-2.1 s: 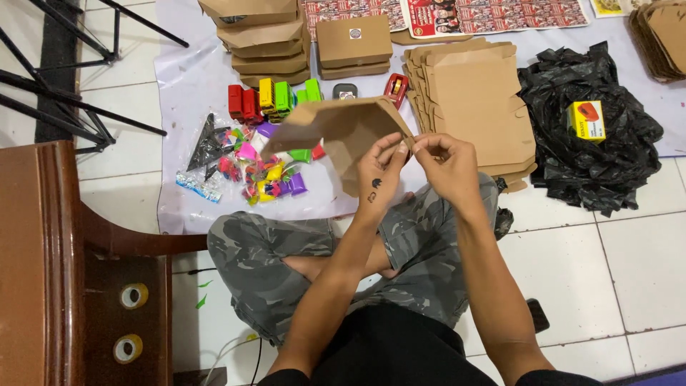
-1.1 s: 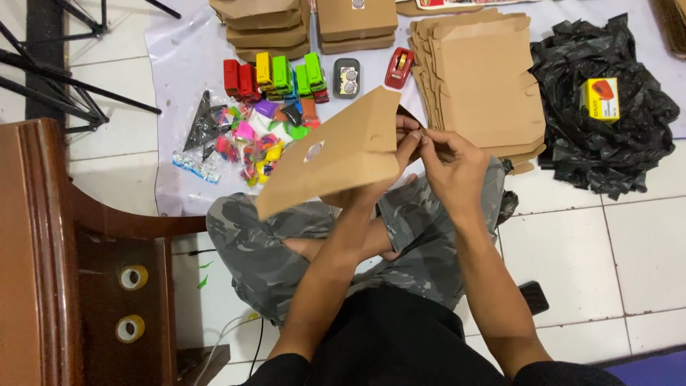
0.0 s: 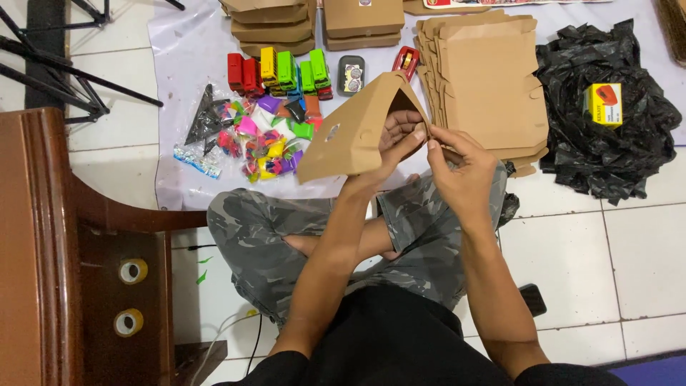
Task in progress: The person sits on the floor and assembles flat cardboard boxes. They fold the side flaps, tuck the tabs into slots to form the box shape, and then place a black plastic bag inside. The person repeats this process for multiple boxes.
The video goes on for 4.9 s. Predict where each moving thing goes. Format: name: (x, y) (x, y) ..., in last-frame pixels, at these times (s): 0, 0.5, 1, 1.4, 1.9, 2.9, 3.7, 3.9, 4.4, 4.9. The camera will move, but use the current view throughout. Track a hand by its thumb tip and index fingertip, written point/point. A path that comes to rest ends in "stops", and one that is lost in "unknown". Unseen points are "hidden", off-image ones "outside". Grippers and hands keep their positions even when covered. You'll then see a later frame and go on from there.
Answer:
brown cardboard box with round sticker: (364, 127) (365, 126) (371, 120) (367, 127) (365, 124) (361, 168) (361, 121) (365, 110) (376, 92) (335, 127)
left hand: (425, 132)/(419, 116) (426, 136)/(421, 121) (427, 137)/(427, 119) (425, 132)/(425, 121) (424, 139)/(423, 130) (420, 160)/(425, 141) (396, 140)/(394, 133) (391, 136)/(392, 128) (368, 137)/(363, 115) (352, 143)/(357, 143)
right hand: (433, 139)/(432, 126) (434, 137)/(431, 133) (442, 135)/(441, 129) (431, 146)/(433, 137) (422, 153)/(432, 134) (431, 143)/(432, 141) (387, 150)/(394, 139) (376, 163)/(381, 144) (358, 157)/(414, 120) (353, 136)/(375, 137)

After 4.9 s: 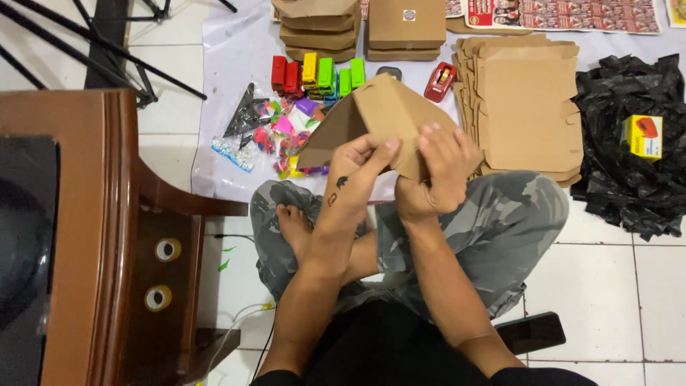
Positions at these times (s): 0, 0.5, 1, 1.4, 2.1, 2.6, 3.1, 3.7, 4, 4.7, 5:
brown cardboard box with round sticker: (381, 123) (340, 99) (332, 124) (337, 128) (373, 144) (355, 122) (367, 146) (347, 129) (343, 130) (367, 155) (371, 168)
left hand: (395, 140)/(399, 141) (397, 131)/(385, 148) (404, 140)/(398, 115) (264, 200)/(245, 204) (251, 184)/(230, 182) (295, 145)/(266, 134) (352, 119)/(352, 116) (369, 121)/(368, 124) (368, 128)/(370, 136) (379, 137)/(377, 137) (391, 143)/(387, 143)
right hand: (397, 134)/(419, 136) (387, 129)/(397, 108) (388, 111)/(418, 68) (374, 117)/(400, 71) (430, 132)/(436, 79) (419, 87)/(421, 110) (397, 114)/(389, 106) (397, 113)/(395, 113) (407, 117)/(402, 123) (412, 131)/(407, 130) (405, 133)/(406, 136)

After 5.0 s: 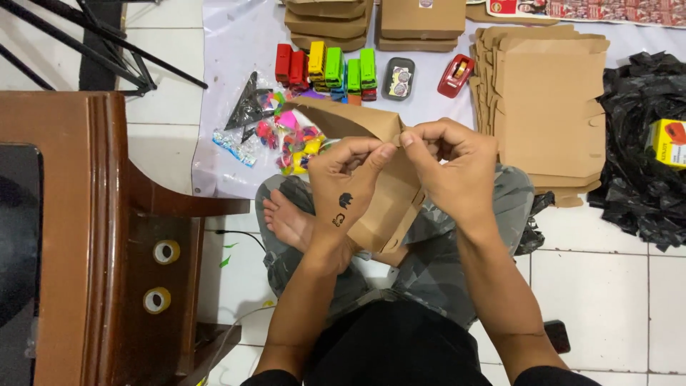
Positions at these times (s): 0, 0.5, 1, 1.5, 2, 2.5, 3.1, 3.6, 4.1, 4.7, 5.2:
brown cardboard box with round sticker: (370, 172) (371, 174) (343, 145) (345, 164) (368, 162) (349, 157) (344, 153) (347, 157) (347, 163) (365, 122) (416, 166)
left hand: (390, 146)/(386, 145) (392, 140)/(390, 148) (396, 145)/(392, 151) (399, 154)/(389, 153) (372, 148)/(381, 150) (387, 146)/(392, 147) (387, 147)/(392, 144) (385, 150)/(380, 131) (386, 147)/(388, 156) (385, 140)/(393, 156) (348, 184)/(352, 183)
right hand: (406, 135)/(406, 137) (405, 135)/(402, 138) (405, 143)/(405, 146) (404, 148)/(403, 147) (395, 152)/(394, 150) (405, 141)/(402, 138) (399, 153)/(392, 144) (393, 159)/(391, 149) (387, 152)/(385, 153) (390, 155)/(394, 155) (506, 121)/(506, 79)

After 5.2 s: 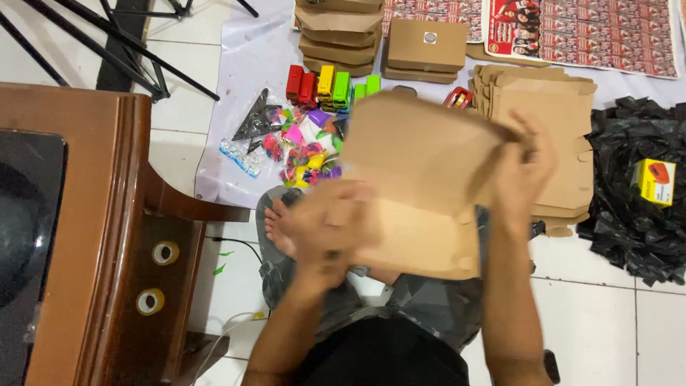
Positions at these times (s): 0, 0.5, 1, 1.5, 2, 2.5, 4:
brown cardboard box with round sticker: (423, 184) (477, 150) (436, 130) (432, 127) (454, 136) (467, 163) (452, 175)
left hand: (363, 194)/(367, 193) (365, 182)/(369, 136) (365, 161)/(357, 133) (367, 160)/(368, 149) (401, 164)/(404, 154) (417, 179)/(411, 169) (402, 180)/(402, 186)
right hand: (512, 150)/(514, 111) (569, 147)/(584, 121) (471, 155)/(515, 140) (449, 161)/(436, 164) (436, 145)/(440, 141) (422, 178)/(440, 165) (403, 177)/(416, 174)

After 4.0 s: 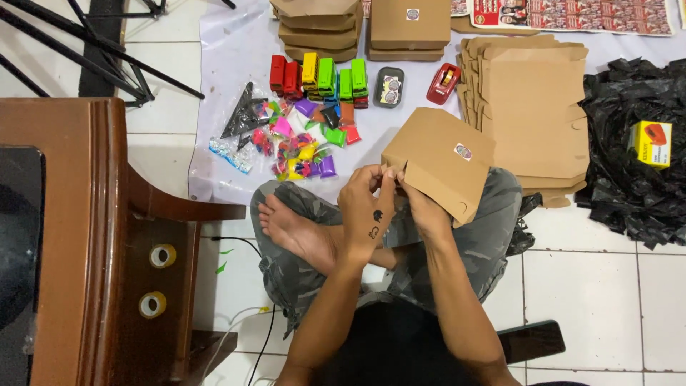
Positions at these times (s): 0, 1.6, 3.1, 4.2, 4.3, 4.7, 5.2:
brown cardboard box with round sticker: (439, 161) (463, 163) (425, 158) (436, 188) (432, 185) (428, 165) (416, 143)
left hand: (389, 172)/(390, 178) (388, 176)/(390, 180) (387, 178)/(384, 181) (377, 166)/(380, 166) (376, 170)/(377, 163) (382, 162)/(366, 141) (416, 182)/(370, 136)
right hand: (390, 169)/(405, 163) (418, 182)/(406, 168) (399, 174)/(391, 175) (402, 169)/(398, 167) (401, 169)/(398, 166) (401, 167)/(400, 163) (394, 132)/(401, 149)

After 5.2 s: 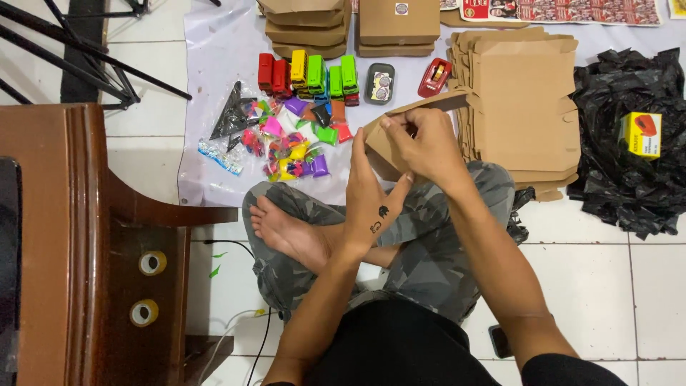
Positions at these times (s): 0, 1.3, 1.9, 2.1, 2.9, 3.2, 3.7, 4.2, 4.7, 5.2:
brown cardboard box with round sticker: (407, 134) (444, 85) (452, 87) (434, 90) (419, 122) (423, 124) (413, 130) (431, 124) (428, 131) (430, 131)
left hand: (408, 174)/(361, 129) (391, 145)/(410, 137) (419, 157)/(424, 162) (414, 149)/(417, 153) (395, 154)/(395, 163) (396, 154)/(395, 169) (389, 158)/(390, 172) (385, 157)/(391, 164) (390, 167)/(394, 158) (402, 170)/(392, 152)
right hand: (386, 124)/(393, 141) (438, 173)/(431, 160) (431, 158)/(426, 156) (431, 154)/(421, 146) (411, 152)/(408, 154) (410, 151)/(407, 155) (406, 159)/(405, 159) (409, 161)/(402, 147) (400, 158)/(399, 148) (406, 153)/(402, 147)

